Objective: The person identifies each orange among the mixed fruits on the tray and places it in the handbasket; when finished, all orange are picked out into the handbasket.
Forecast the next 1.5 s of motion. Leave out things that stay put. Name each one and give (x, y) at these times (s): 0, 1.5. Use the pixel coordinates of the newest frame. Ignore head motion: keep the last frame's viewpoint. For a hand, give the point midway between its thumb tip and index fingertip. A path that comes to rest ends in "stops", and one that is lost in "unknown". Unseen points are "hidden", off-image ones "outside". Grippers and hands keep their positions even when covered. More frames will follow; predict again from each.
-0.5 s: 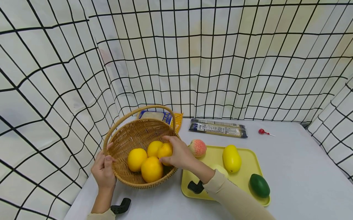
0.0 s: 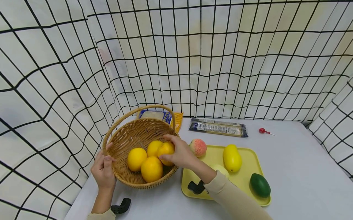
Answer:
right hand: (155, 145) (182, 143)

